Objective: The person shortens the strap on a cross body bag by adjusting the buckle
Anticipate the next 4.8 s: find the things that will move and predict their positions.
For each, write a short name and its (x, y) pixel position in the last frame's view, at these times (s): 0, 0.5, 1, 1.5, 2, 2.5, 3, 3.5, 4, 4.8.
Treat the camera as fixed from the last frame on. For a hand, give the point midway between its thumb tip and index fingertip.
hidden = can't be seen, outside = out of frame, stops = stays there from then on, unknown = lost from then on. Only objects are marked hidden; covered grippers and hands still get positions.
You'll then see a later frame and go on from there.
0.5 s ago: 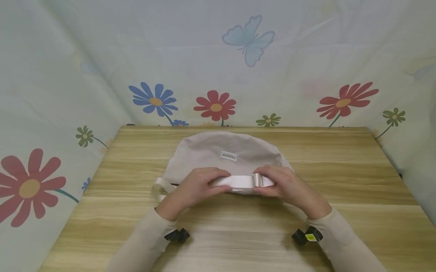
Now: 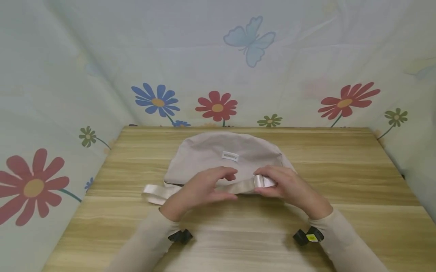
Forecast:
beige cross body bag with adjustable strap: (230, 163) (229, 163) (229, 163) (229, 165) (230, 165) (231, 165) (235, 162) (238, 161) stops
left hand: (232, 185) (249, 183) (244, 185) (237, 187) (215, 188) (200, 188) (187, 188) (179, 188) (172, 190) (166, 187)
right hand: (250, 182) (249, 182) (256, 183) (266, 186) (279, 182) (296, 180) (308, 177) (311, 176) (322, 183) (315, 188)

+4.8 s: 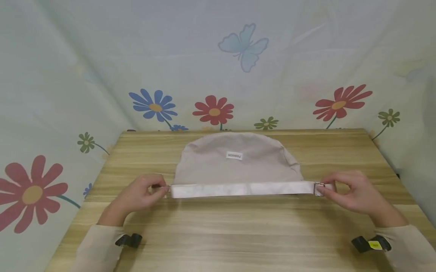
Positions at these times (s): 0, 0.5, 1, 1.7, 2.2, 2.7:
left hand: (164, 190) (167, 191) (169, 182) (170, 188) stops

